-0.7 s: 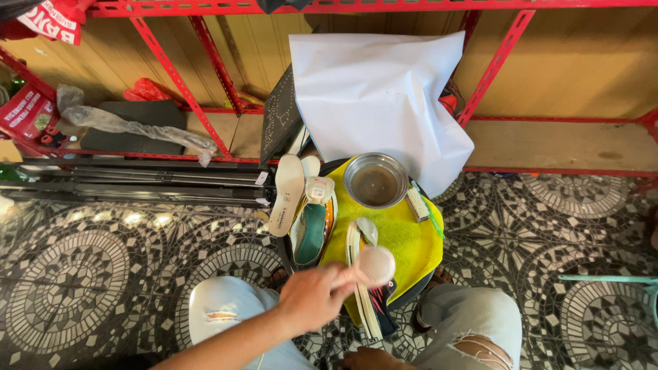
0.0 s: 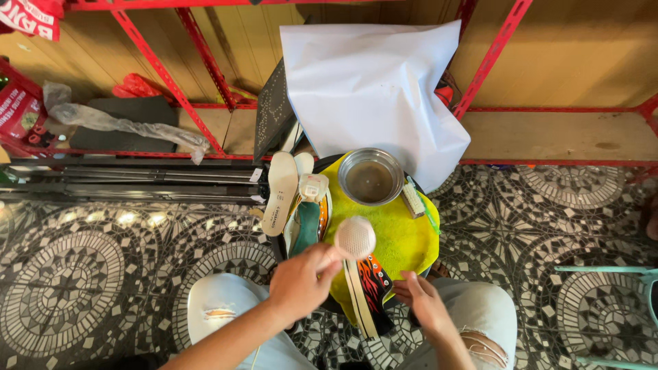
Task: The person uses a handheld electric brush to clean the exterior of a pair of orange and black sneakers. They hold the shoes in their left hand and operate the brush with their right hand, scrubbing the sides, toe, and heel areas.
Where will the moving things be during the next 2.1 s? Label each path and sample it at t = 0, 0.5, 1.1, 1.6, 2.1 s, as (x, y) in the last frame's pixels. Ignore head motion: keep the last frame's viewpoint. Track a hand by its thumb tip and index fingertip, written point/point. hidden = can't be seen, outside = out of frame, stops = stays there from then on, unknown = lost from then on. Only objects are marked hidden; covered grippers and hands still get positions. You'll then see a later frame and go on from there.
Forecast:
white handheld electric brush: (352, 241) (345, 229) (352, 238) (369, 293) (372, 300)
left hand: (338, 261)/(338, 253) (333, 249)/(322, 252) (340, 256)/(337, 247) (351, 311)/(348, 298) (354, 317)/(351, 304)
right hand: (412, 273)/(399, 273) (393, 263)/(367, 264) (402, 260)/(362, 263) (409, 263)/(363, 268) (411, 265)/(366, 272)

